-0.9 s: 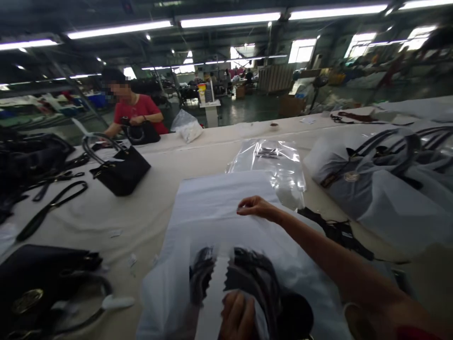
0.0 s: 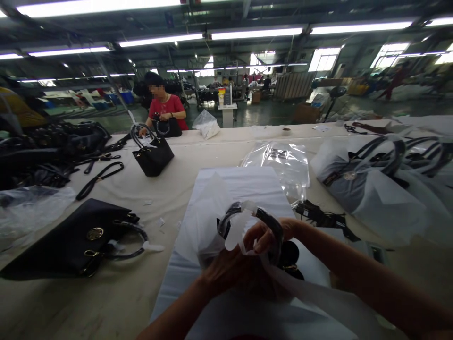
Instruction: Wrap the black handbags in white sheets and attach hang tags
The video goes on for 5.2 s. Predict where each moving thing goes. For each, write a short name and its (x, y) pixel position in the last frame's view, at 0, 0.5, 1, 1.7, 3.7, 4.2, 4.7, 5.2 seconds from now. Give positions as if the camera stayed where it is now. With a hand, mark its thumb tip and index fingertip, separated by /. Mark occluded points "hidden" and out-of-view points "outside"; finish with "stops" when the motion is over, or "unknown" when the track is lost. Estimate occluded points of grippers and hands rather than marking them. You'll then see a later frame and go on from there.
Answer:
black handbag with plastic-covered handles: (249, 260) (253, 259) (248, 254) (237, 221) (240, 216) (236, 214) (236, 211) (232, 208)
translucent white wrapping sheet: (230, 247) (234, 247) (234, 246) (234, 221) (238, 216) (231, 214) (231, 211) (231, 207)
left hand: (245, 264)/(257, 250) (236, 258)/(245, 247) (244, 272)/(251, 263) (237, 235)/(246, 224) (238, 239)/(244, 227) (236, 243)/(243, 230) (235, 242)/(242, 233) (235, 240)/(243, 226)
right hand: (257, 250)/(247, 247) (256, 258)/(245, 258) (259, 219)/(248, 214) (249, 200)/(249, 179) unknown

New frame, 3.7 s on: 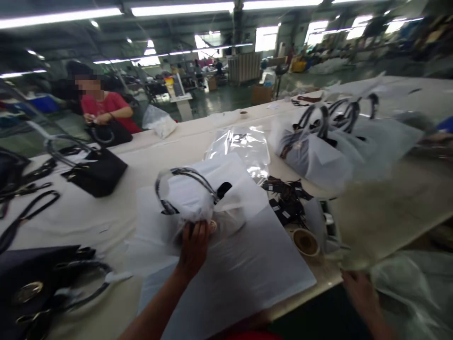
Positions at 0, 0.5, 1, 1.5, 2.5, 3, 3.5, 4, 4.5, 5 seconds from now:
black handbag with plastic-covered handles: (198, 215) (188, 215) (190, 211) (189, 209) (198, 217) stops
translucent white wrapping sheet: (193, 217) (180, 218) (182, 214) (185, 209) (195, 217) stops
black hang tag with string: hidden hidden hidden hidden hidden (297, 191) (304, 188) (272, 209) (264, 214) (264, 221)

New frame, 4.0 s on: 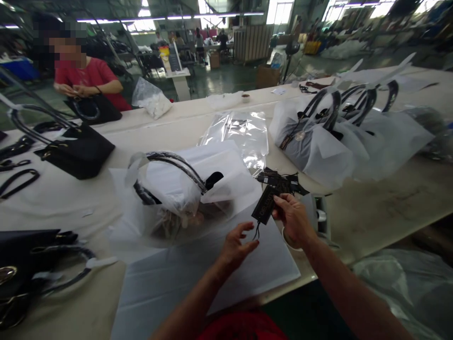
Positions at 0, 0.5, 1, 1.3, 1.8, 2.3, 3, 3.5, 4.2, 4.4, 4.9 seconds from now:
black handbag with plastic-covered handles: (184, 208) (184, 208) (184, 208) (184, 208) (184, 208) (173, 211) (175, 209) (175, 207) (171, 209) (170, 210) (167, 212)
translucent white wrapping sheet: (179, 208) (179, 208) (179, 208) (179, 208) (179, 208) (169, 209) (192, 208) (192, 202) stops
black hang tag with string: (265, 205) (256, 210) (254, 217) (262, 217) (234, 241) (198, 273) hidden hidden (194, 244) (186, 250) (173, 252)
left hand: (257, 243)/(255, 225) (256, 249)/(258, 244) (254, 251)/(253, 252) (232, 258)/(236, 257) (218, 256)/(223, 256) (153, 216)/(137, 202) (179, 245)/(182, 234) (162, 215)/(171, 211) (153, 220)/(153, 224) (152, 224)/(154, 231) (147, 241)/(149, 243)
right hand: (273, 196)/(278, 199) (263, 201)/(267, 202) (261, 209)/(266, 211) (270, 212)/(274, 215) (226, 250)/(223, 240) (196, 248)/(199, 253) (162, 214)/(166, 212) (165, 212)/(163, 212) (178, 224)/(175, 219) (179, 228)/(175, 220) (169, 246)/(178, 227)

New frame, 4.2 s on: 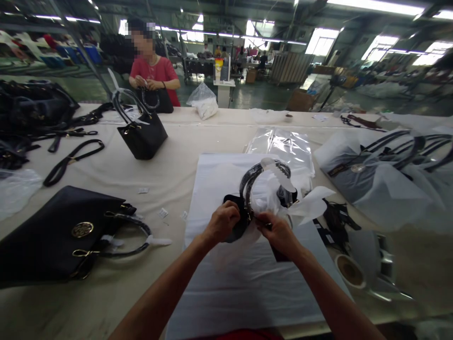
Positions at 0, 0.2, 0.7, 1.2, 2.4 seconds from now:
black hang tag with string: (280, 251) (271, 255) (272, 254) (264, 239) (255, 224)
left hand: (238, 216)/(239, 221) (236, 220)/(238, 227) (248, 237)/(249, 239) (252, 250)/(244, 248) (249, 234)/(253, 240)
right hand: (258, 226)/(255, 221) (260, 231)/(256, 221) (264, 247)/(260, 230) (264, 244)/(260, 233) (255, 234)/(259, 233)

